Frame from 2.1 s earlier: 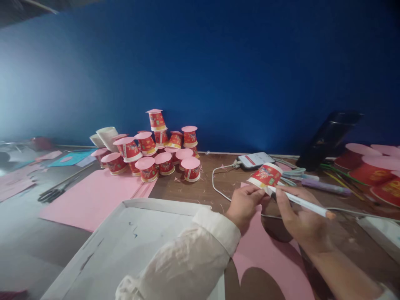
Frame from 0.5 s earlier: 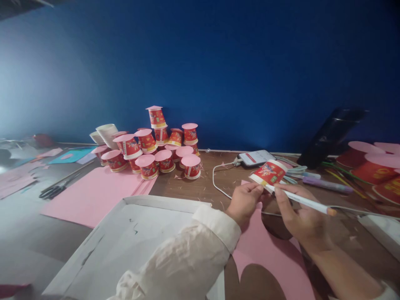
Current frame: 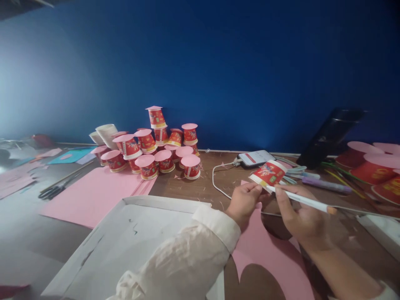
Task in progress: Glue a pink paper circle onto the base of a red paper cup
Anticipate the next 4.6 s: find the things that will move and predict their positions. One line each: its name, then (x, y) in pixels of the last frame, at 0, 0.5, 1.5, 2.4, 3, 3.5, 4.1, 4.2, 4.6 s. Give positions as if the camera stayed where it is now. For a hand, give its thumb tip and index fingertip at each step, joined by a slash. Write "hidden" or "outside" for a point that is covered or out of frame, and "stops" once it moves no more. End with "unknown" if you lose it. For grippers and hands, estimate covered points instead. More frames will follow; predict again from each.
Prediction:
left hand: (269, 182)/(267, 191) (269, 183)/(266, 192) (270, 182)/(266, 191) (264, 182)/(265, 186) (263, 183)/(265, 187) (264, 182)/(265, 186) (263, 182)/(265, 186) stops

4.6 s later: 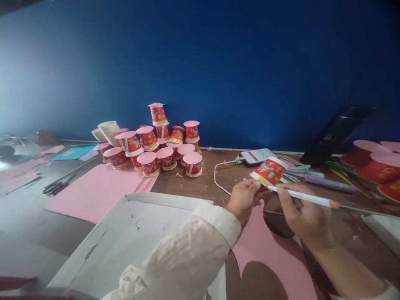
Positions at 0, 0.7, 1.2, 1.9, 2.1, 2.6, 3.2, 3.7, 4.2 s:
left hand: (263, 180)/(267, 183) (263, 178)/(265, 181) (261, 179)/(264, 182) (258, 180)/(262, 181) (259, 180)/(261, 181) (259, 179)/(259, 181) (258, 178)/(258, 181) (257, 179)/(258, 180) (254, 179)/(257, 180)

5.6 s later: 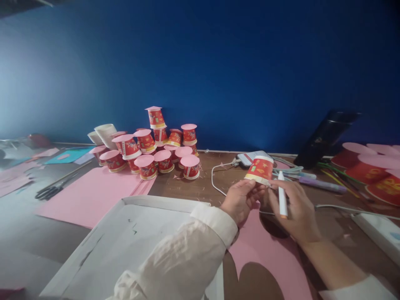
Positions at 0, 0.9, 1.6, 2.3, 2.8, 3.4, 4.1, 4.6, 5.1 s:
white marker with orange end: (283, 195) (292, 199) (291, 198) (293, 197) (294, 196) (294, 197) (297, 197) (298, 197) (294, 198)
left hand: (256, 180)/(256, 183) (262, 180)/(262, 184) (261, 178)/(261, 185) (260, 179)/(260, 184) (262, 179)/(262, 185) (271, 186)/(267, 194) (265, 187)/(266, 192) (267, 185)/(266, 193) (268, 185)/(267, 194)
right hand: (270, 191)/(269, 181) (274, 189)/(274, 182) (273, 190)/(271, 185) (274, 190)/(270, 185) (277, 189)/(273, 184) (275, 190)/(272, 183) (277, 190)/(274, 183) (278, 190)/(275, 183) (275, 191)/(272, 185)

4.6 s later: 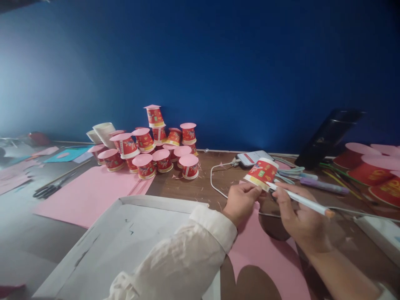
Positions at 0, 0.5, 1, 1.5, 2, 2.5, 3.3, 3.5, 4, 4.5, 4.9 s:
left hand: (267, 185)/(266, 193) (268, 186)/(267, 194) (267, 184)/(267, 193) (265, 183)/(265, 190) (264, 185)/(264, 194) (263, 187)/(261, 197) (266, 193)/(265, 204) (267, 193)/(266, 203) (270, 184)/(267, 190) (260, 179)/(261, 183) (260, 181)/(261, 184)

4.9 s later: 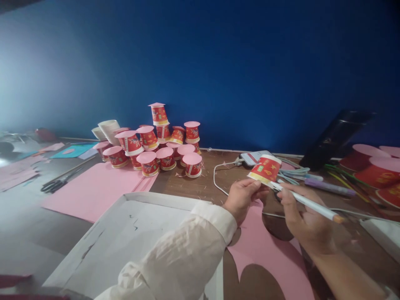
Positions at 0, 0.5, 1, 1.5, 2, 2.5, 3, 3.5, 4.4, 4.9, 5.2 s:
white marker with orange end: (306, 201) (301, 200) (300, 200) (294, 198) (298, 198) (304, 200) (294, 198) (295, 197) (300, 199) (300, 198) (295, 198)
left hand: (265, 180)/(266, 184) (270, 182)/(269, 187) (271, 182)/(269, 188) (272, 183)/(269, 193) (271, 185)/(268, 195) (273, 182)/(271, 190) (271, 184)/(268, 194) (267, 190)/(266, 200) (265, 192)/(262, 203) (267, 192)/(263, 202) (268, 191)/(267, 202)

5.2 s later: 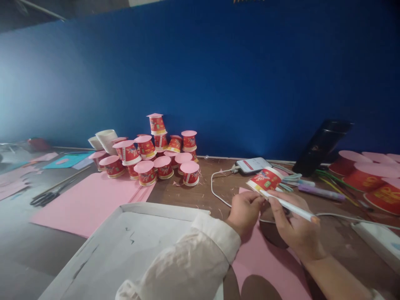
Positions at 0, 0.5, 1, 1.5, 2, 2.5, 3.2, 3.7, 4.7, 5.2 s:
red patterned paper cup: (265, 181) (263, 182) (261, 179) (260, 179) (261, 180) (258, 180) stops
white marker with orange end: (288, 205) (287, 206) (290, 205) (286, 204) (290, 203) (287, 204) (287, 202) (292, 205) (298, 203) (288, 202)
left hand: (264, 198)/(263, 209) (262, 199)/(262, 210) (266, 190)/(264, 199) (263, 194)/(263, 203) (261, 195)/(262, 205) (264, 190)/(262, 198) (262, 187)/(261, 195) (264, 190)/(263, 199) (259, 186)/(259, 190) (261, 187)/(260, 191)
right hand: (272, 199)/(268, 192) (270, 199)/(266, 194) (272, 199)/(268, 192) (270, 199)/(265, 192) (273, 197)/(269, 190) (271, 197)/(267, 193) (271, 197)/(267, 192) (274, 198)/(269, 191) (280, 196)/(277, 186) (272, 197)/(267, 189)

